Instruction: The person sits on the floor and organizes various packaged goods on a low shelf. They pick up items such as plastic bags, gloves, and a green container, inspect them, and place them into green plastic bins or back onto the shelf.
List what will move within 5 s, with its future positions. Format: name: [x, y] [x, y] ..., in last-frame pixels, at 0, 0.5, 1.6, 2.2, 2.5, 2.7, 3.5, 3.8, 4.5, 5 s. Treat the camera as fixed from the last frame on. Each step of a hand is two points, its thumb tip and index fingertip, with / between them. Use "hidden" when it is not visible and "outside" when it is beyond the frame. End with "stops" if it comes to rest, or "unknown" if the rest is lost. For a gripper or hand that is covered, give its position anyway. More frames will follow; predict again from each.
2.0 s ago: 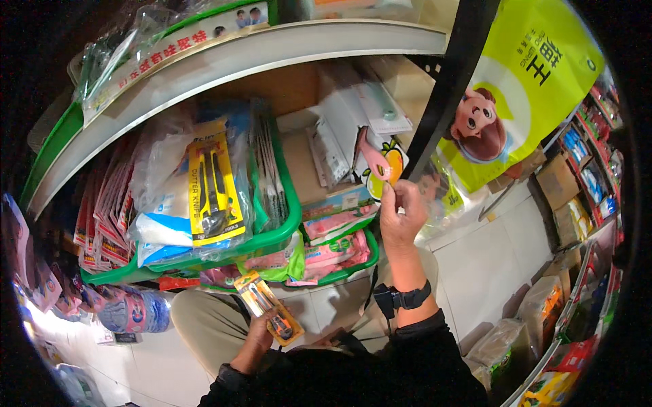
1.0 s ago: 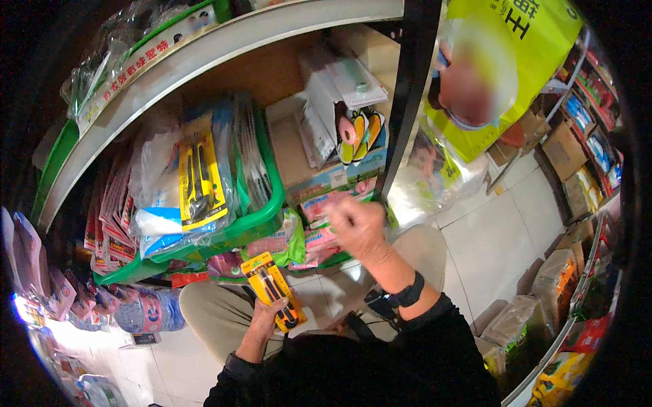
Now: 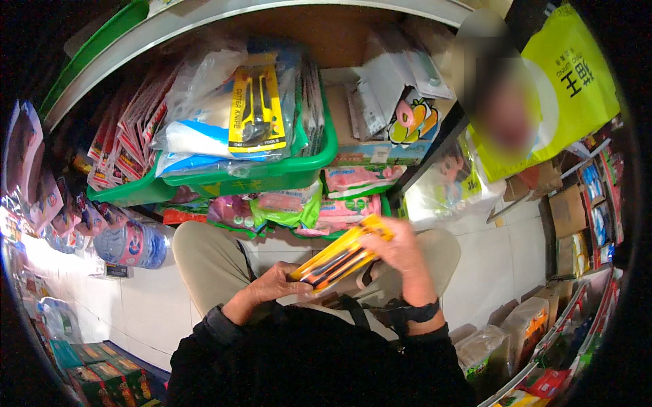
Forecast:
orange carded tool pack: [339, 257] [428, 156] [357, 103] [351, 103] hidden hidden hidden hidden hidden hidden
yellow cutter knife pack: [256, 106] [256, 106] [256, 106] [256, 106] [256, 106] [256, 106] [299, 73] [354, 85] [357, 105] [348, 101]
left hand: [310, 288]/[314, 283] [293, 265]/[301, 264] [293, 265]/[301, 264] stops
right hand: [364, 237]/[362, 231] [463, 178]/[488, 161] [361, 123]/[362, 111] [358, 123]/[362, 121] [350, 110]/[350, 105] [300, 123]/[301, 110] [333, 98]/[333, 76] [404, 112]/[403, 97] [375, 148]/[370, 129] [362, 134]/[352, 115]

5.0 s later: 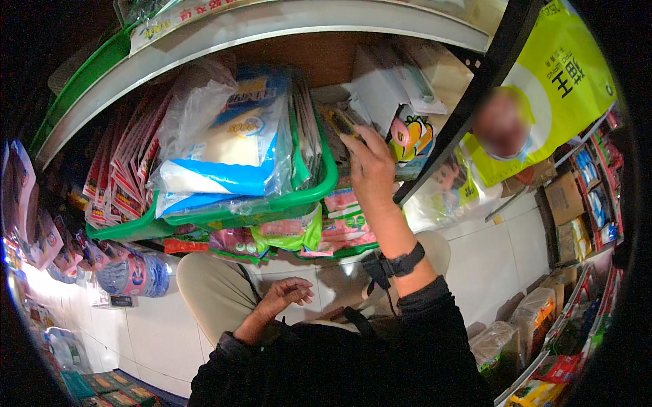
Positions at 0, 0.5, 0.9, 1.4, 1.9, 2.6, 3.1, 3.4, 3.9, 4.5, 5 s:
right hand: [357, 154]/[346, 137] [352, 169]/[344, 154] [350, 168]/[345, 149] [347, 153]/[350, 130] [350, 149]/[354, 132] [341, 174]/[329, 159] [376, 191]/[370, 186] [383, 195]/[375, 193] [337, 201]/[339, 178] [264, 191]/[256, 147] [233, 118]/[222, 89]

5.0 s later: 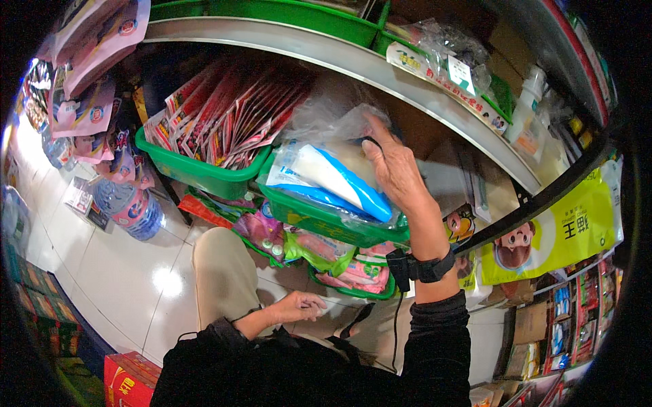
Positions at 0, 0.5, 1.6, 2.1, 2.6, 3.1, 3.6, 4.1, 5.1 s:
clear plastic bag of goods: [334, 114] [314, 107] [298, 206] [314, 235] [282, 284] [313, 294] [342, 292] [360, 278] [342, 268]
purple detergent bag: hidden hidden hidden hidden hidden hidden hidden [295, 229] [274, 229]
left hand: [319, 313]/[325, 309] [323, 315]/[327, 312] [227, 238]/[267, 223] [288, 275]/[290, 247] [269, 307]/[268, 289] [299, 309]/[302, 300] [325, 298]/[326, 286] [295, 230]/[302, 223] [267, 242]/[264, 239]
right hand: [369, 147]/[370, 119] [330, 161]/[325, 117] [398, 287]/[381, 283] [382, 290]/[373, 290] [303, 306]/[310, 275] [326, 292]/[318, 287] [350, 281]/[342, 278] [379, 255]/[372, 254] [357, 235]/[350, 232]

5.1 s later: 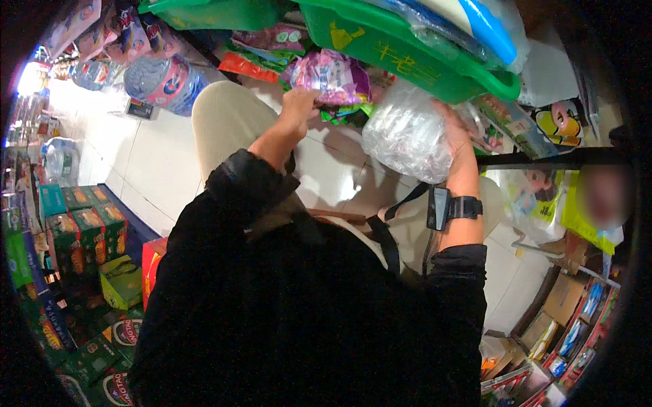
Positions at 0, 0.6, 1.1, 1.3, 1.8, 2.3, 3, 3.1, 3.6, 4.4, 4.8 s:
clear plastic bag of goods: [410, 134] [414, 129] [404, 128] [408, 133] [409, 125] [422, 124] stops
purple detergent bag: [328, 79] [335, 83] [341, 87] [339, 93] [325, 115] [326, 164] [327, 175] [329, 174] [329, 167] [288, 152] [261, 150]
left hand: [319, 94]/[316, 92] [297, 89]/[300, 95] [313, 79]/[306, 92] [317, 84]/[321, 88] [296, 123]/[306, 125] [303, 168]/[307, 152] [295, 166]/[313, 158] [294, 164]/[313, 158] [280, 154]/[309, 152] [194, 160]/[250, 132] unknown
right hand: [433, 96]/[425, 93] [452, 114]/[456, 112] [411, 127]/[425, 104] [425, 116]/[432, 105] [419, 117]/[423, 108] [355, 154]/[355, 145] [376, 135]/[367, 130] [381, 134]/[376, 135] [390, 126]/[371, 130] [375, 136]/[374, 128] [294, 107]/[303, 70]

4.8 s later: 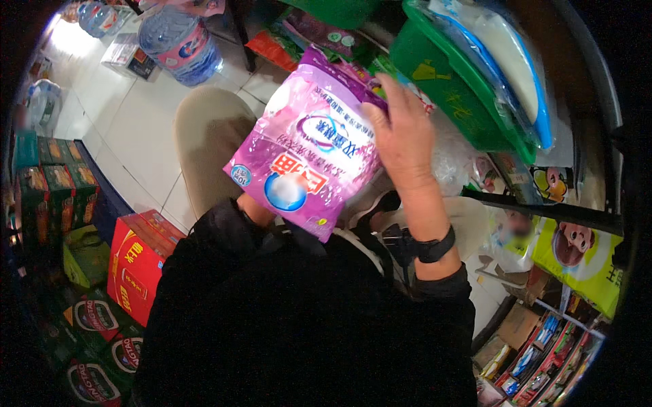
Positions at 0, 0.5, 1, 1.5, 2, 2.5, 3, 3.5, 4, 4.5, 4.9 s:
purple detergent bag: [309, 146] [303, 141] [315, 143] [328, 143] [377, 106] [377, 99] [389, 105] stops
blue and white glove pack: [504, 66] [504, 66] [504, 66] [504, 66] [504, 66] [504, 66] [504, 66] [504, 66] [500, 40] [532, 20] [540, 22]
blue and white glove packs in clear wrap: hidden hidden hidden hidden hidden hidden [471, 47] [471, 47] [471, 47] [524, 29] [531, 30]
right hand: [354, 114]/[373, 82] [351, 141]/[356, 112] [335, 169]/[326, 156] [359, 156]/[354, 138] [400, 108]/[392, 100] [398, 105]/[416, 97] [426, 138]/[434, 123] [511, 128]/[543, 113] [515, 103]/[519, 93] [550, 82]/[552, 82] [557, 83]/[557, 80]

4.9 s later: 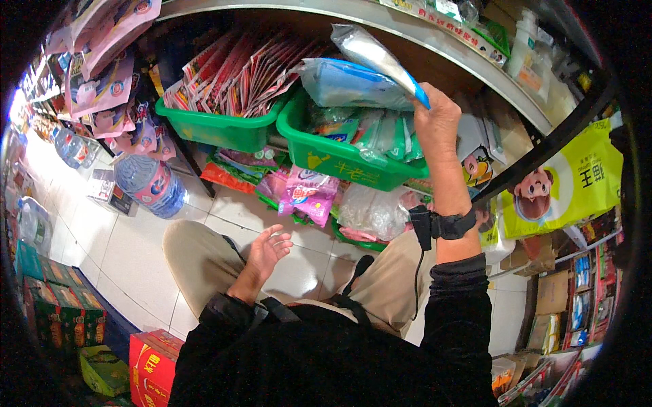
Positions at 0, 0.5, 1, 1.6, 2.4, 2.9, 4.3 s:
blue and white glove pack: [377, 61] [365, 105] [399, 92] [436, 192] [411, 208] [456, 236] [448, 199]
blue and white glove packs in clear wrap: [354, 85] [336, 124] [353, 120] [367, 188] [369, 175] [402, 245] [341, 236]
left hand: [267, 229]/[280, 227] [268, 229]/[281, 227] [293, 225]/[315, 219] [335, 188]/[370, 183] [366, 234]/[365, 206] [387, 285]/[394, 262] [337, 256]/[342, 237]
right hand: [415, 96]/[415, 93] [411, 140]/[406, 130] [450, 141]/[445, 128] [456, 267]/[459, 255] [415, 274]/[425, 247] [456, 283]/[454, 280] [470, 250]/[470, 244]

